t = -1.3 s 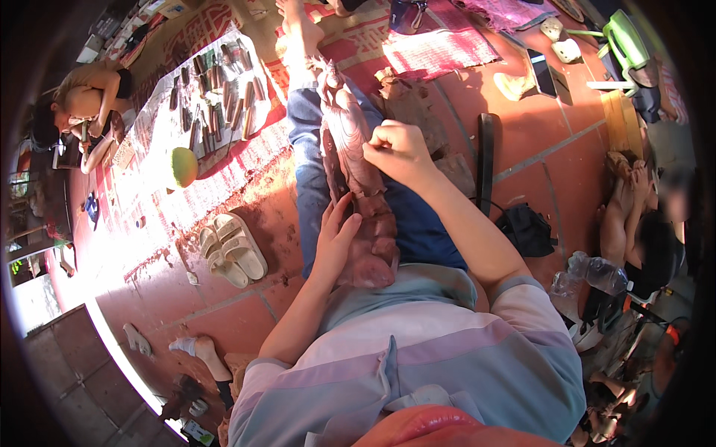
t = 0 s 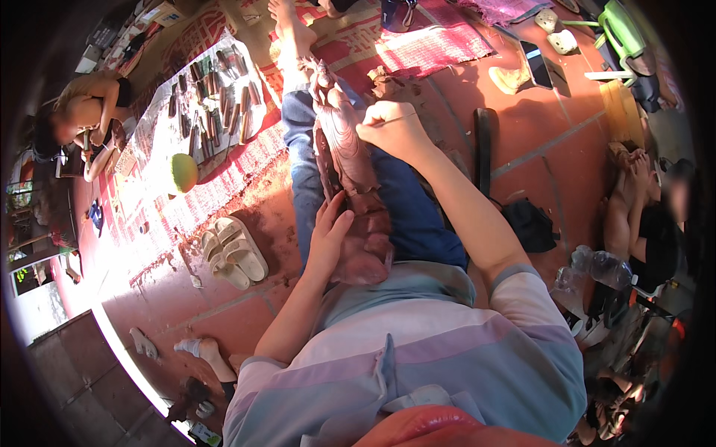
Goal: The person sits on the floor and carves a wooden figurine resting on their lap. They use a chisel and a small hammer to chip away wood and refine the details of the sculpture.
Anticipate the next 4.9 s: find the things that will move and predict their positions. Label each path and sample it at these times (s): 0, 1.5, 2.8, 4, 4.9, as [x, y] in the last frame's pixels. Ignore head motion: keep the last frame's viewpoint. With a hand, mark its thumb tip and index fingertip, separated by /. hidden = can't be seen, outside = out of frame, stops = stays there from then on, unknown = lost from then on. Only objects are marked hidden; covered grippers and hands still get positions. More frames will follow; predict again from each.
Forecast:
thin metal carving chisel: [375, 123] [373, 132] [371, 128] [385, 176] [387, 145]
left hand: [348, 212]/[342, 193] [352, 222]/[351, 199] [355, 226]/[357, 202] [363, 226]/[365, 203] [362, 225]/[366, 203]
right hand: [358, 125]/[369, 124] [358, 133]/[367, 132] [358, 131]/[367, 128] [359, 155]/[365, 154] [365, 146]/[371, 142]

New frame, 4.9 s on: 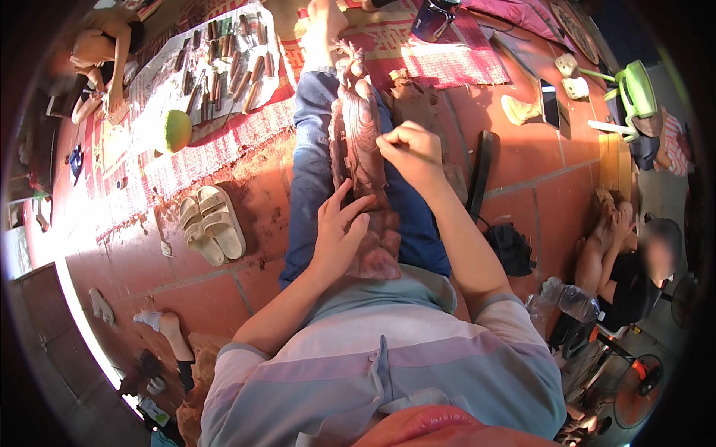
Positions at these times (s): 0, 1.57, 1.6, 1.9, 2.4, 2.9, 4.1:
carved wooden figurine: [361, 162] [338, 153] [340, 152] [340, 148] [338, 140] [346, 158] [345, 157]
thin metal carving chisel: [403, 146] [397, 171] [394, 179] [361, 205] [363, 178] [359, 207] [360, 205]
left hand: [364, 219]/[370, 198] [330, 183]/[319, 159] [333, 182]/[323, 159] [327, 180]/[333, 172] [312, 174]/[321, 173] [317, 192]/[330, 188] [315, 190]/[327, 182]
right hand: [381, 141]/[388, 140] [371, 152]/[370, 153] [367, 156]/[366, 155] [327, 194]/[334, 190] [319, 185]/[323, 189] [315, 222]/[313, 219] [316, 214]/[315, 211]

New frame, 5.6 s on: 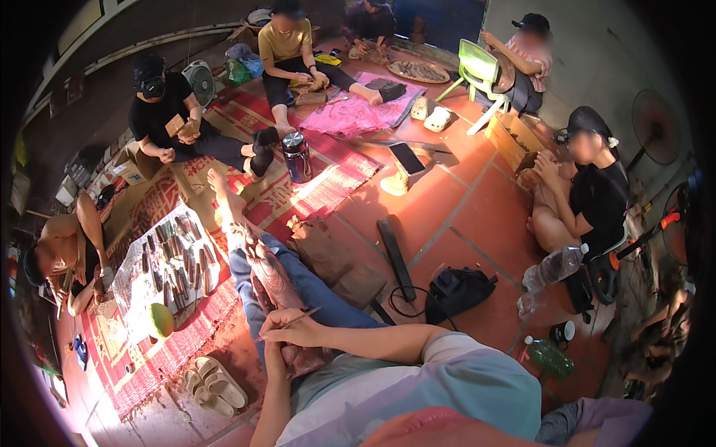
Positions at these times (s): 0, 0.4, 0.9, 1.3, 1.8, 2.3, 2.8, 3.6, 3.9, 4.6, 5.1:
thin metal carving chisel: [293, 321] [294, 322] [293, 325] [293, 318] [292, 322] [295, 318] [296, 324] [306, 309] [303, 247] [309, 264] [300, 288]
left hand: [270, 328]/[280, 319] [272, 327]/[283, 320] [272, 329]/[284, 321] [271, 328]/[282, 320] [271, 330]/[278, 322] [275, 328]/[284, 319] [274, 332]/[281, 323] [283, 333]/[283, 318] [288, 332]/[283, 317] [292, 331]/[289, 318] [291, 334]/[295, 332]
right hand: [267, 337]/[265, 336] [267, 339]/[265, 337] [266, 337]/[266, 336] [266, 335]/[265, 334] [265, 340]/[266, 340] [267, 337]/[265, 336] [267, 339]/[267, 337] [272, 322]/[269, 322] [283, 250]/[287, 250] [289, 270]/[298, 270] [287, 286]/[294, 284]

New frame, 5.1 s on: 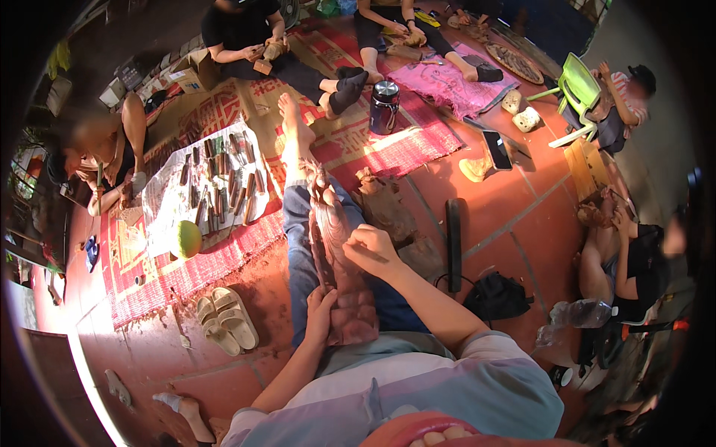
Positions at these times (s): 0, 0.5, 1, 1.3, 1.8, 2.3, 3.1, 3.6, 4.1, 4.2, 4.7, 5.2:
thin metal carving chisel: [360, 248] [376, 249] [377, 240] [380, 242] [376, 254] [377, 241] [369, 261] [359, 246] [374, 257] [391, 240] [373, 233] [374, 247]
left hand: [331, 291]/[335, 289] [334, 280]/[317, 258] [342, 288]/[320, 264] stops
right hand: [347, 242]/[354, 242] [352, 237]/[356, 234] [352, 236]/[358, 234] [354, 237]/[362, 235] [350, 239]/[356, 237] [352, 228]/[358, 228] [347, 250]/[351, 244] [342, 238]/[347, 236] [348, 246]/[353, 247] [365, 233]/[367, 233] [349, 223]/[355, 222] [350, 230]/[354, 228]

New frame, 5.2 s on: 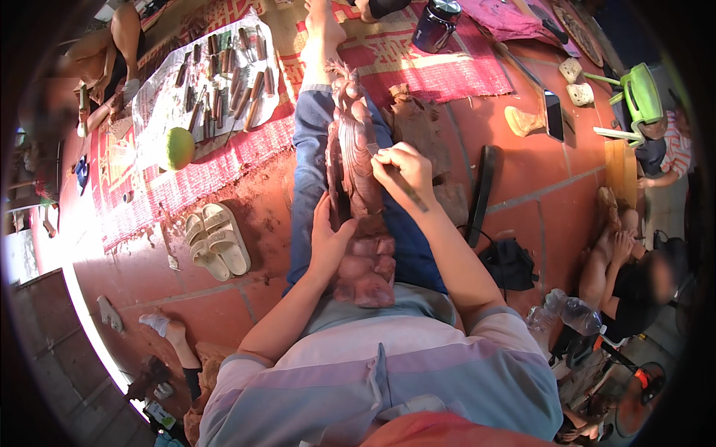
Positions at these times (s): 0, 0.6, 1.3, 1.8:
carved wooden figurine: [357, 186] [338, 183] [350, 186] [358, 184]
thin metal carving chisel: [402, 184] [368, 183] [378, 180] [405, 166]
left hand: [352, 220]/[334, 193] [334, 218]/[321, 193] [351, 215]/[325, 181] [352, 217]/[326, 186]
right hand: [375, 157]/[381, 156] [355, 165]/[359, 162] [359, 161]/[365, 161] [373, 148]/[380, 152]

